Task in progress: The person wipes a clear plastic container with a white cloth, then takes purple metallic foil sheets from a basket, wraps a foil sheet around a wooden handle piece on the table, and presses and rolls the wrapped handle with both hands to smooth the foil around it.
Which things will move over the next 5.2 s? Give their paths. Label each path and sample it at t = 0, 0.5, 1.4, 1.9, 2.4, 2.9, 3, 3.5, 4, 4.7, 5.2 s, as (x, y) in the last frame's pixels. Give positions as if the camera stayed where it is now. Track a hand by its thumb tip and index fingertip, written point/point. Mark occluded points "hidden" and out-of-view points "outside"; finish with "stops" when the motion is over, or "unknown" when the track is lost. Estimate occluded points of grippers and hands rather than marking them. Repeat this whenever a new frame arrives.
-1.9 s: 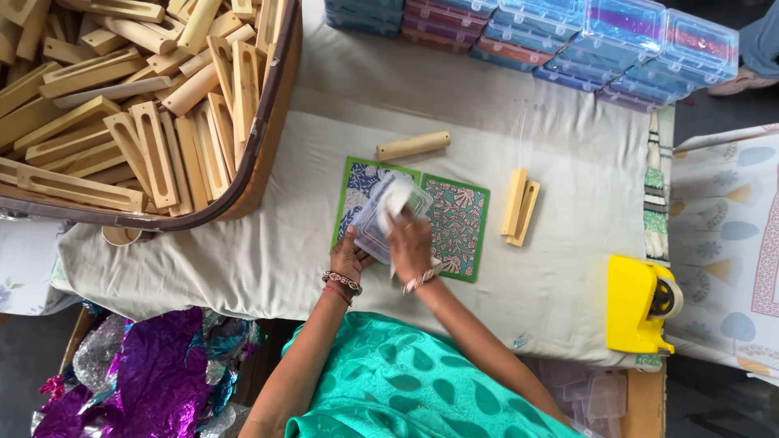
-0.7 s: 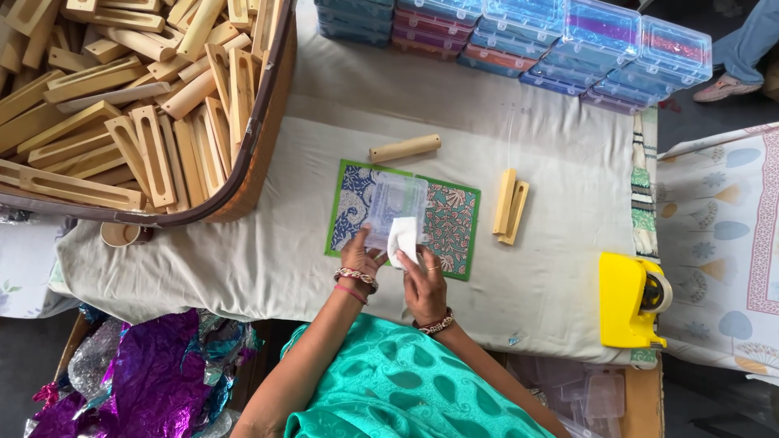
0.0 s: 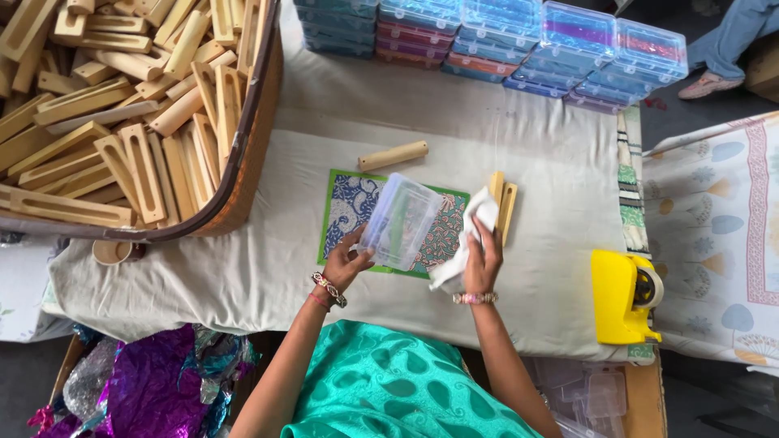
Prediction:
clear plastic hinged container: (399, 221) (422, 237) (425, 236) (418, 238) (392, 233) (414, 227) (412, 233) (396, 238) (421, 236) (405, 227) (405, 232)
white wiping cloth: (469, 237) (449, 236) (459, 241) (443, 275) (392, 232) (356, 240) (364, 238) (416, 233) (397, 238) (491, 288) (491, 288)
left hand: (370, 252)/(365, 226) (393, 260)/(390, 232) (401, 265)/(395, 240) (387, 250)/(368, 238) (391, 242)/(382, 234) (388, 241)/(380, 234) (391, 245)/(380, 233) (389, 259)/(381, 229) (383, 263)/(382, 237) (403, 271)/(378, 224) (379, 256)/(360, 228)
right hand: (472, 236)/(476, 219) (469, 222)/(467, 210) (466, 221)/(470, 210) (469, 237)/(458, 238) (402, 247)/(404, 228) (393, 248)/(388, 229) (398, 240)/(395, 222) (434, 239)/(434, 222) (400, 257)/(395, 241) (388, 247)/(428, 215) (431, 240)/(428, 213)

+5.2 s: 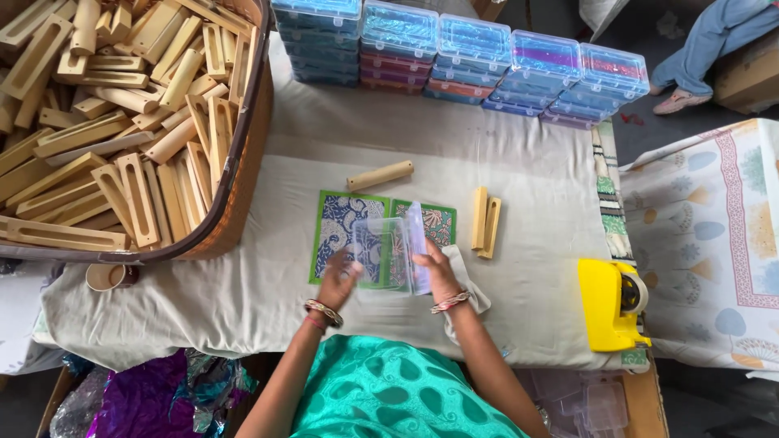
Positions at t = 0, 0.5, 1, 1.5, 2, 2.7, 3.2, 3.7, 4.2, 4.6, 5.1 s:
clear plastic hinged container: (392, 251) (399, 263) (366, 231) (379, 226) (374, 222) (380, 215) (386, 219) (381, 234) (385, 234) (383, 234) (377, 232)
white wiping cloth: (465, 286) (465, 286) (449, 287) (397, 258) (379, 246) (359, 302) (381, 253) (403, 231) (404, 225) (369, 223) (402, 235)
left hand: (368, 276)/(349, 250) (373, 237)/(381, 234) (325, 222)/(339, 228) (345, 230)/(361, 223) (342, 225)/(354, 220) (353, 220)/(359, 218) (368, 225)/(367, 215) (341, 224)/(356, 217) (349, 230)/(368, 228) (352, 232)/(365, 244) (338, 224)/(359, 221)
right hand: (416, 256)/(413, 232) (453, 232)/(418, 225) (446, 322)/(440, 276) (400, 244)/(404, 223) (390, 241)/(381, 220) (363, 275)/(349, 252) (391, 261)/(385, 243) (420, 223)/(421, 196) (412, 222)/(411, 199) (371, 237)/(363, 210) (403, 245)/(395, 228)

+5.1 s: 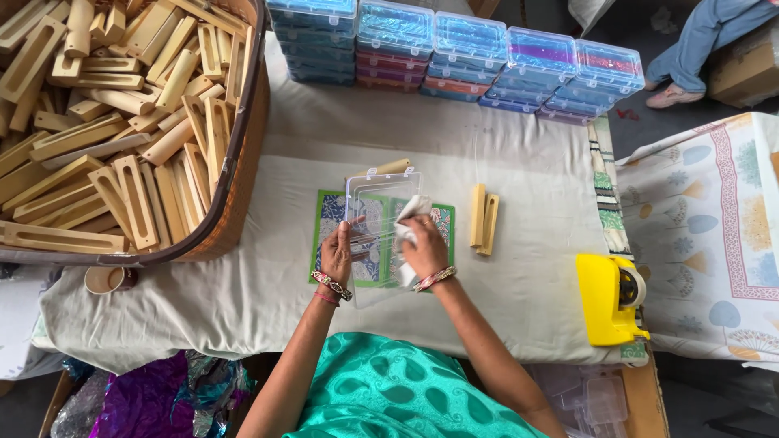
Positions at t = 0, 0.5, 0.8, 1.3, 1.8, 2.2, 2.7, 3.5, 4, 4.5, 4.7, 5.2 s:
clear plastic hinged container: (382, 229) (381, 224) (381, 224) (385, 221) (383, 217) (351, 215) (375, 223) (382, 223) (373, 216) (390, 224) (388, 224) (399, 224)
white wiping cloth: (410, 231) (400, 203) (404, 221) (371, 253) (373, 243) (400, 252) (366, 266) (387, 271) (365, 311) (380, 269) (367, 310) (380, 287)
left hand: (343, 221)/(364, 218) (348, 224)/(362, 218) (354, 226)/(367, 220) (351, 228)/(363, 221) (354, 230)/(361, 228) (310, 219)/(331, 210) (341, 226)/(354, 217) (353, 228)/(360, 223) (339, 218)/(352, 210) (358, 226)/(367, 225) (359, 228)/(365, 224) (368, 233)/(373, 234)
right hand: (407, 241)/(399, 224) (403, 212)/(403, 185) (409, 222)/(411, 196) (370, 257)/(366, 237) (377, 256)/(368, 235) (404, 253)/(400, 235) (373, 267)/(359, 248) (388, 255)/(385, 244) (360, 284)/(346, 259) (386, 276)/(374, 263) (365, 287)/(356, 272) (383, 276)/(381, 252)

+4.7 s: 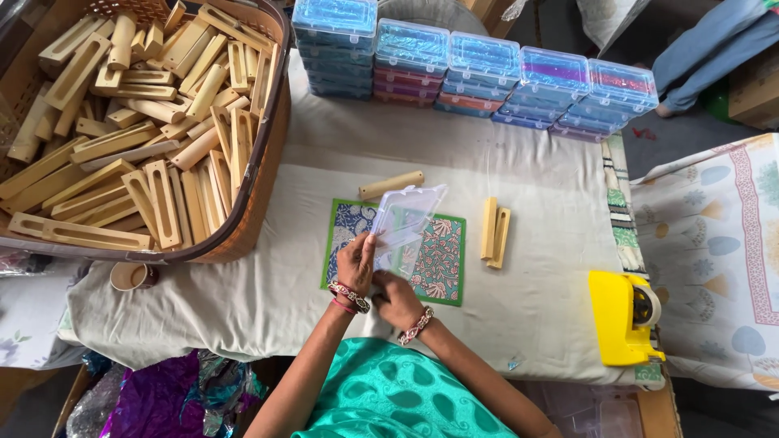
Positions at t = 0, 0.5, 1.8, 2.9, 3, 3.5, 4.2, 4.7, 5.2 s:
clear plastic hinged container: (402, 234) (412, 233) (374, 232) (476, 147) (472, 147) (462, 144) stops
white wiping cloth: (377, 319) (391, 298) (440, 274) (499, 197) (495, 193) (498, 194) (546, 259) (532, 278) (532, 278)
left hand: (373, 237)/(379, 234) (382, 242)/(386, 244) (314, 225)/(348, 227) (384, 234)/(380, 230) (381, 237)/(379, 234) (374, 243)/(374, 240) (354, 259)/(356, 255) (336, 272)/(339, 268) (306, 297)/(310, 294)
right hand: (376, 296)/(368, 281) (394, 287)/(393, 263) (448, 255)/(435, 246) (501, 179)/(502, 187) (498, 178)/(501, 186) (502, 172)/(516, 181) (525, 271)/(546, 263) (482, 235)/(500, 231) (504, 240)/(510, 239)

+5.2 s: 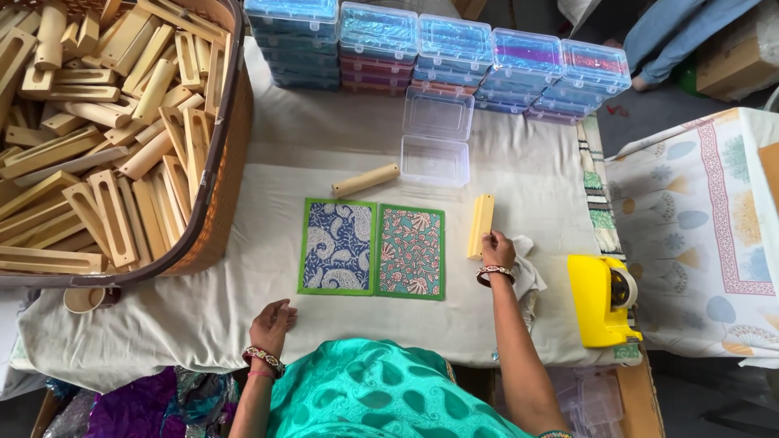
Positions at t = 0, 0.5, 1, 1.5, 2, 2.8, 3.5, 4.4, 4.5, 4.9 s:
pair of slotted wooden handle pieces: (481, 226) (480, 221) (410, 234) (393, 238) (390, 239) (386, 227) stops
left hand: (283, 306)/(288, 302) (285, 303)/(289, 299) (290, 303)/(294, 299) (283, 301)/(292, 299) (280, 300)/(290, 299) (295, 289)/(297, 283) (151, 425)/(112, 433) outside outside outside
right hand: (484, 233)/(490, 231) (469, 236)/(489, 227) (423, 252)/(430, 231) (404, 251)/(404, 226) (400, 249)/(397, 228) (383, 286)/(386, 263) (383, 271)/(391, 261) (384, 269)/(393, 259) (385, 270)/(394, 259) (378, 269)/(389, 260)

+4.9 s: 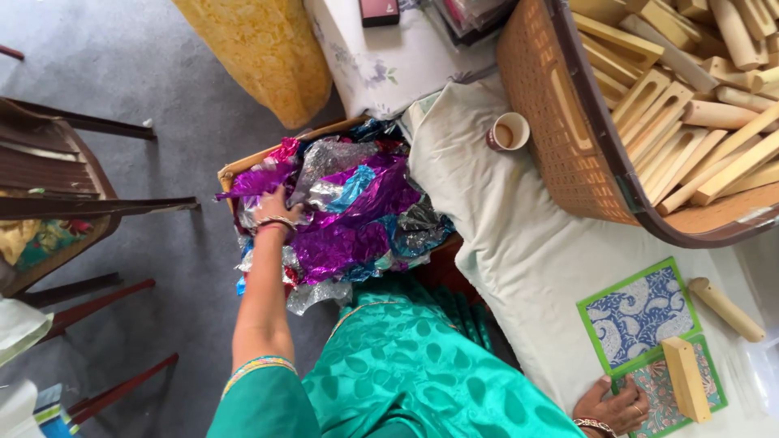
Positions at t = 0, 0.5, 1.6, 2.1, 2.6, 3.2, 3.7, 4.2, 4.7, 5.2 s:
large purple metallic foil sheet: (347, 229) (347, 229) (332, 205) (323, 252) (330, 243) (325, 252) (334, 283) (332, 238) (347, 243) (427, 216)
blue metallic foil piece: (351, 189) (351, 189) (403, 227) (387, 261) (387, 260) (384, 255) hidden hidden hidden hidden
left hand: (302, 208)/(280, 185) (335, 207)/(333, 204) (379, 225)/(380, 217) (359, 247)/(352, 235) (346, 245)/(344, 237) (294, 252)/(250, 245) (329, 272)/(321, 232) (345, 255)/(308, 231) (343, 254)/(327, 234) (353, 234)/(331, 210)
right hand: (607, 376)/(622, 384) (601, 376)/(619, 380) (462, 287)/(479, 260) (434, 304)/(432, 298) (437, 287)/(437, 276) (424, 260)/(442, 246) (381, 299)/(376, 288) (347, 298)/(343, 289) (364, 253)/(376, 227) (453, 241)/(439, 234)

